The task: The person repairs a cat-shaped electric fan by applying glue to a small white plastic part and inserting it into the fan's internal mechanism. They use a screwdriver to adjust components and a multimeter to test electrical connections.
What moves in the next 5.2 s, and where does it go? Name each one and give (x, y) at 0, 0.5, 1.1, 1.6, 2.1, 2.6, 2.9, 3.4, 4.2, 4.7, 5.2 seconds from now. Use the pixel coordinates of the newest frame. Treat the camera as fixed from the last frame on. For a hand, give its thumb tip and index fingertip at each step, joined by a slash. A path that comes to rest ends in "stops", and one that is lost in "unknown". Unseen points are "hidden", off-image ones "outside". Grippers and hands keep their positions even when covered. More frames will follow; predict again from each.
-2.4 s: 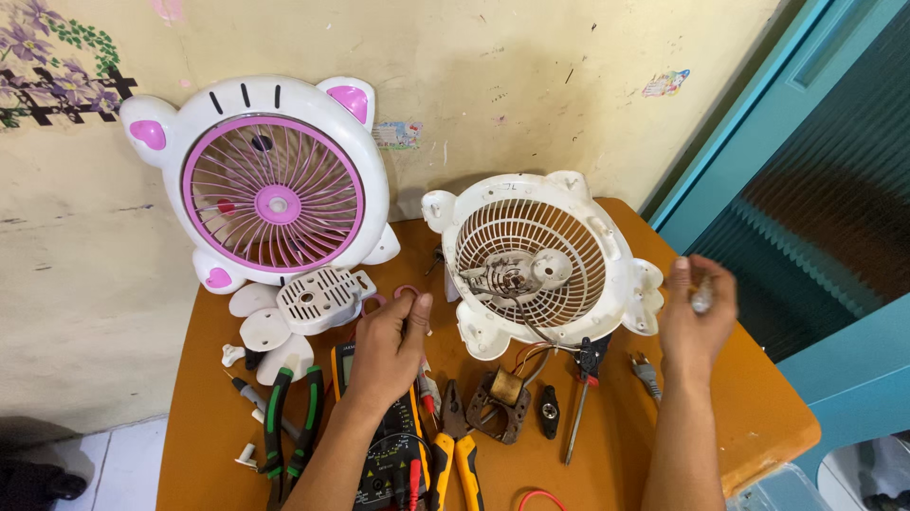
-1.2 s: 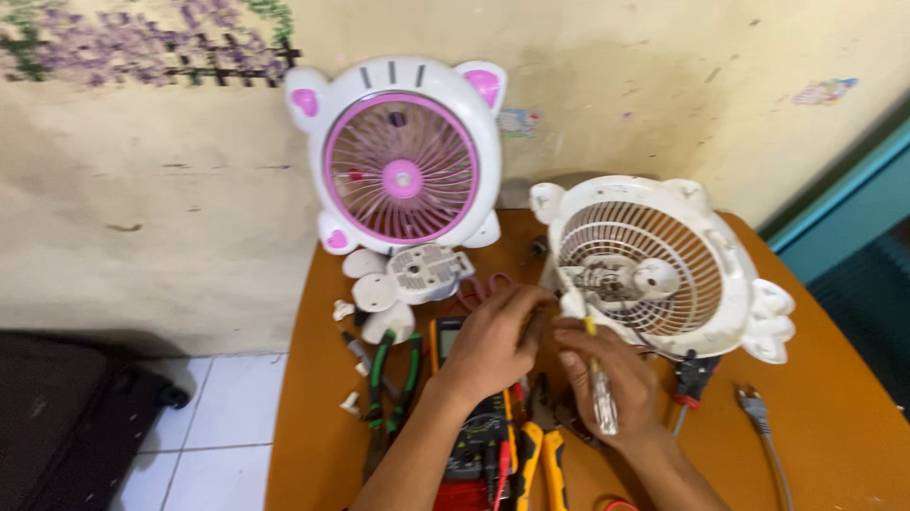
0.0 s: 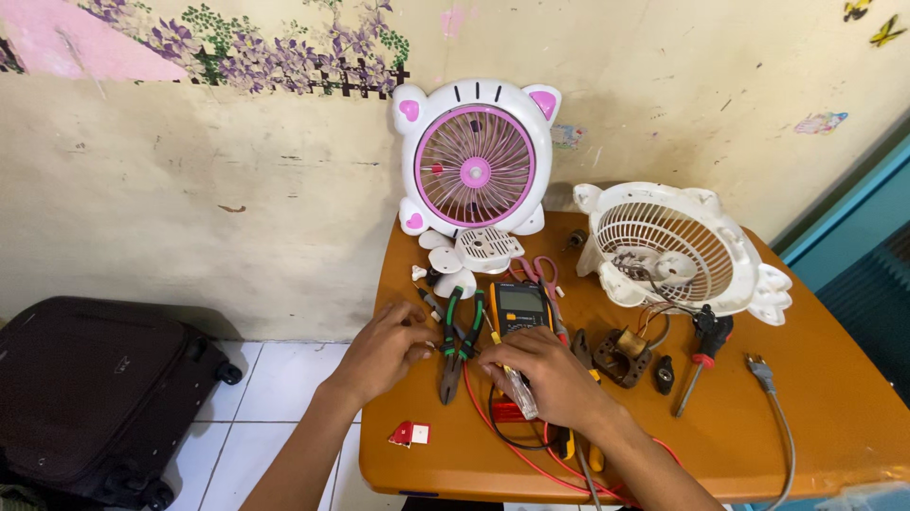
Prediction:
clear and yellow tester screwdriver: (512, 375) (532, 391) (552, 398) (517, 343) (425, 315) (421, 314) (426, 316) (428, 307) (424, 291) (564, 283) (602, 288)
small white plastic sleeve: hidden hidden hidden hidden hidden hidden hidden (409, 290) (477, 279) (528, 270) (574, 267)
left hand: (425, 354)/(433, 342) (430, 349)/(435, 340) (436, 353)/(438, 345) (438, 351)/(436, 346) (405, 321)/(404, 315) (403, 320)/(410, 308) (409, 324)/(411, 319) (408, 321)/(409, 313) (399, 311)/(398, 304) (520, 253)/(520, 238) (559, 263)/(561, 252)
right hand: (497, 383)/(488, 362) (512, 393)/(507, 378) (529, 398)/(527, 381) (493, 346)/(489, 330) (429, 321)/(418, 303) (423, 320)/(415, 298) (430, 304)/(427, 294) (434, 299)/(424, 295) (423, 293)/(419, 282) (531, 282)/(552, 277) (573, 281)/(594, 277)

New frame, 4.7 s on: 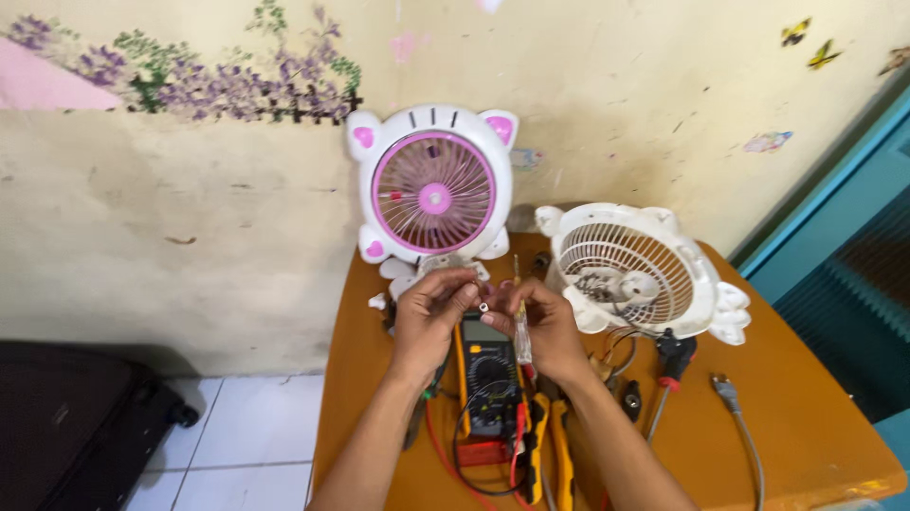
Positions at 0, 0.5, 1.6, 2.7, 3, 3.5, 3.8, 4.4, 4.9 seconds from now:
clear and yellow tester screwdriver: (520, 318) (560, 320) (568, 324) (717, 320) (781, 335) (624, 383) (618, 370) (612, 352) (642, 390)
small white plastic sleeve: (483, 307) (531, 299) (540, 302) hidden hidden hidden hidden hidden hidden
left hand: (474, 289)/(474, 273) (516, 295)/(518, 283) (519, 308)/(522, 296) (531, 315)/(533, 304) (545, 336)/(546, 329) (543, 339)/(542, 329) (541, 342)/(540, 332) (522, 313)/(522, 304) (560, 348)/(564, 337)
right hand: (487, 319)/(508, 312) (531, 313)/(551, 309) (543, 315)/(550, 294) (719, 270)/(686, 268) (711, 302)/(688, 312) (647, 393)/(630, 364) (642, 380)/(620, 350) (633, 359)/(611, 343) (639, 386)/(621, 358)

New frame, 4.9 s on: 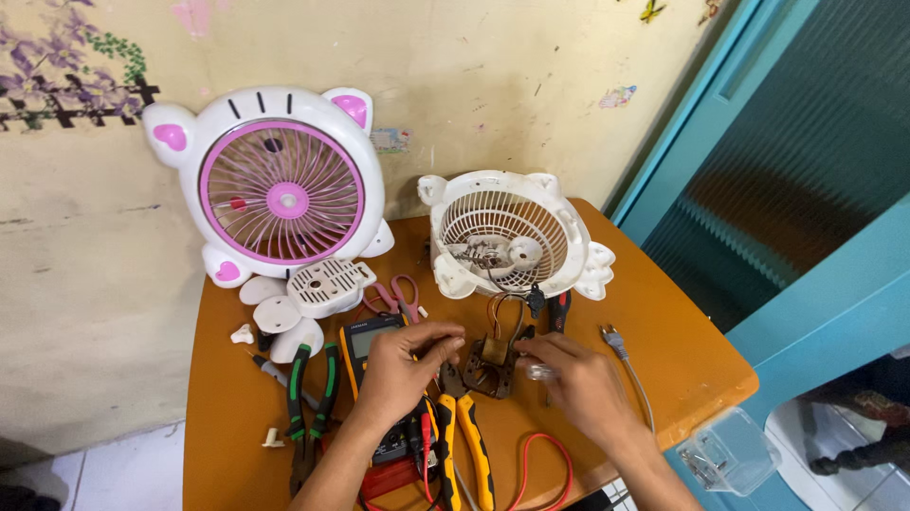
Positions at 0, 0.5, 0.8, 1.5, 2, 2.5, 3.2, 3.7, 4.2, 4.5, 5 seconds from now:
clear and yellow tester screwdriver: (540, 372) (489, 310) (488, 320) (485, 335) (491, 335) (494, 323) (488, 324) (487, 326) (491, 328) (490, 329) (495, 299)
small white plastic sleeve: hidden (442, 312) (437, 325) (435, 324) (442, 325) (446, 316) (444, 321) (443, 321) (443, 326) (440, 327) (421, 309)
left hand: (457, 345)/(461, 331) (409, 323)/(408, 303) (423, 325)/(423, 309) (422, 325)/(422, 308) (429, 326)/(431, 312) (428, 325)/(429, 309) (434, 328)/(436, 313) (434, 331)/(439, 317) (433, 331)/(437, 313) (432, 335)/(440, 307) (418, 320)/(417, 302)
right hand: (537, 368)/(517, 343) (448, 319)/(443, 307) (445, 330)/(439, 320) (434, 336)/(437, 319) (440, 332)/(444, 318) (454, 323)/(451, 311) (451, 329)/(447, 315) (446, 330)/(444, 317) (444, 332)/(445, 320) (441, 332)/(441, 323) (516, 281)/(497, 274)

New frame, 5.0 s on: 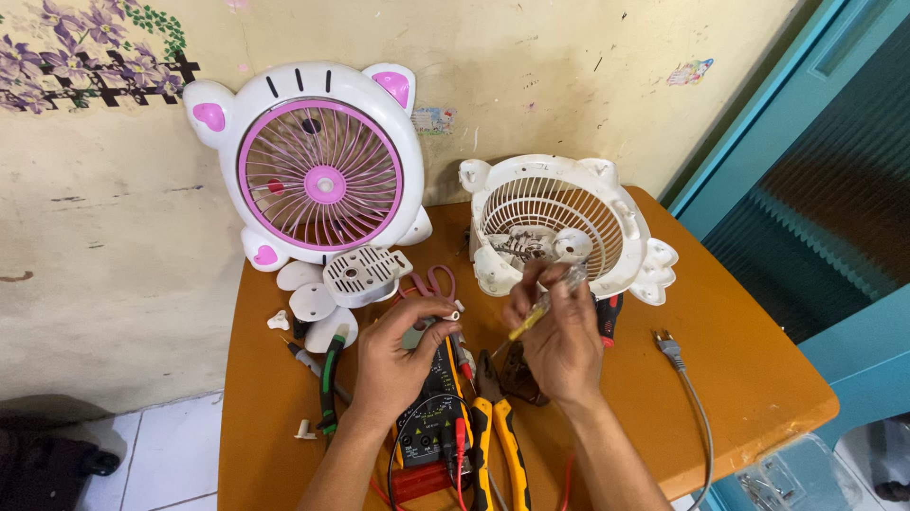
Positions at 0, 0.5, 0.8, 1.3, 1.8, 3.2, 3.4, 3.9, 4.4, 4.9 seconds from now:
clear and yellow tester screwdriver: (537, 312) (532, 303) (517, 307) (498, 306) (478, 305) (488, 307) stops
small white plastic sleeve: (454, 315) (452, 306) (439, 302) (448, 307) (452, 320) (519, 381) (522, 380) (517, 373) (515, 370) (506, 371)
black and red screwdriver: (606, 338) (606, 338) (606, 338) (606, 338) (606, 338) (609, 344) (640, 406) (638, 450) (625, 449) (610, 439)
left hand: (450, 326)/(449, 307) (449, 314)/(450, 293) (444, 312)/(441, 292) (451, 318)/(446, 291) (451, 328)/(453, 310) (522, 391)/(522, 370) (524, 390)/(525, 367) (499, 377)/(524, 359) (498, 375)/(524, 359) (485, 376)/(511, 360)
right hand: (562, 292)/(541, 282) (548, 304)/(552, 272) (519, 289)/(538, 259) (493, 296)/(511, 270) (480, 316)/(504, 306) (593, 335)/(607, 345) (630, 391)/(628, 402) (607, 445)/(640, 424) (589, 449)/(620, 425) (575, 439)/(602, 407)

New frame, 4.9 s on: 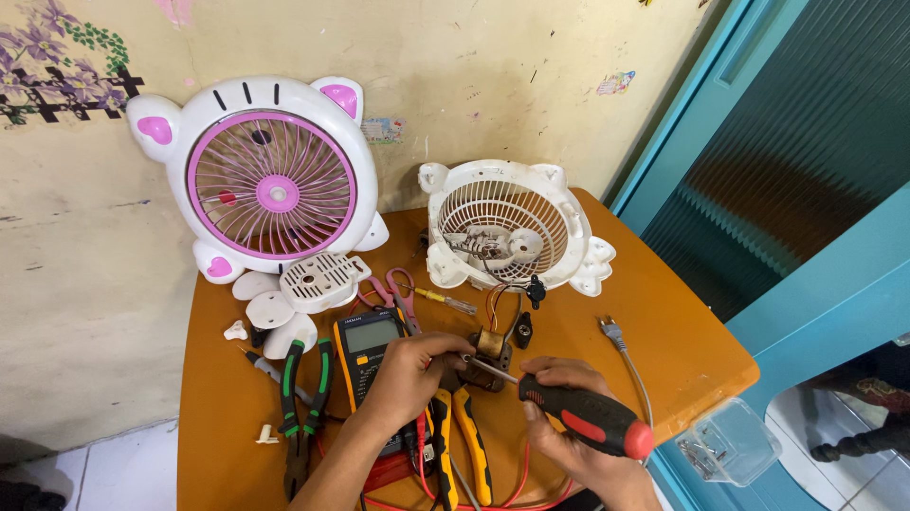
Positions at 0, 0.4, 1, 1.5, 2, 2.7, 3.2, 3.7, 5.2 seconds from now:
clear and yellow tester screwdriver: (444, 299) (444, 299) (444, 299) (444, 299) (444, 299) (444, 299) (444, 299) (429, 300) (470, 291)
small white plastic sleeve: (464, 358) (464, 356) (465, 353) (467, 347) (465, 349) hidden hidden hidden (399, 318)
black and red screwdriver: (550, 399) (540, 382) (608, 334) (586, 321) (603, 325) (543, 345) (525, 327) stops
left hand: (444, 364)/(467, 347) (444, 360)/(463, 348) (455, 353)/(469, 344) (467, 359)/(474, 338) (468, 353)/(474, 346) (477, 378)/(476, 367) (412, 322)/(409, 309) stops
right hand: (525, 409)/(546, 377) (513, 394)/(531, 379) (616, 330)/(712, 301) (599, 314)/(663, 292) (621, 307)/(671, 285) (533, 332)/(569, 295) (456, 320)/(459, 314) (443, 316)/(456, 310) (486, 289)/(485, 284)

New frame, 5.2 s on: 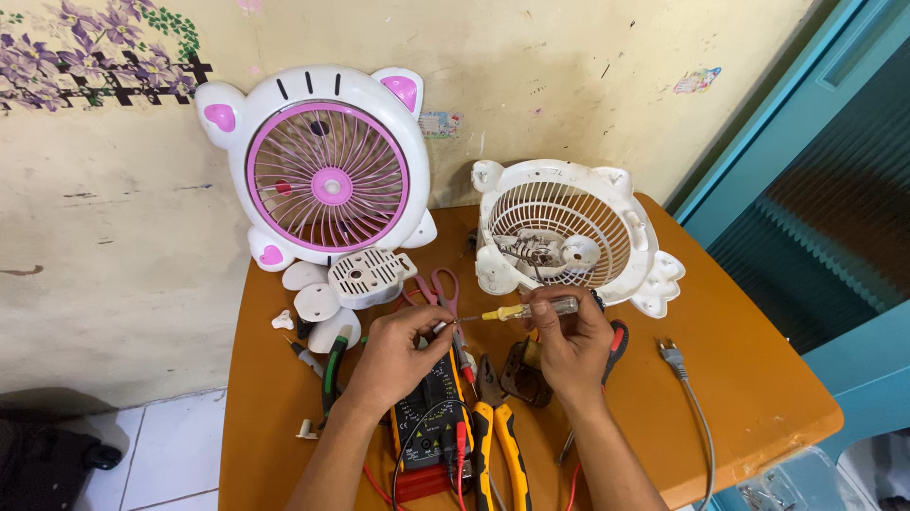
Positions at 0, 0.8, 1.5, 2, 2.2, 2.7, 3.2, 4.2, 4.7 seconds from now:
clear and yellow tester screwdriver: (523, 311) (532, 301) (525, 308) (515, 305) (515, 300) (525, 314) (539, 340) (617, 302) (671, 305)
small white plastic sleeve: (442, 326) (446, 318) (450, 322) (448, 323) (453, 327) (458, 328) (483, 316) (530, 294) (569, 276)
left hand: (450, 333)/(449, 318) (452, 329)/(456, 306) (456, 335)/(456, 308) (458, 332)/(457, 312) (464, 332)/(463, 313) (462, 332)/(460, 322) (458, 338)/(456, 314) (496, 234)/(457, 219) (491, 294)/(464, 238)
right hand: (539, 304)/(537, 298) (561, 287)/(551, 289) (553, 292)/(545, 293) (546, 291)/(535, 291) (542, 290)/(533, 284) (507, 321)/(497, 309) (468, 354)/(471, 339) (536, 297)/(545, 291) (573, 283)/(586, 276)

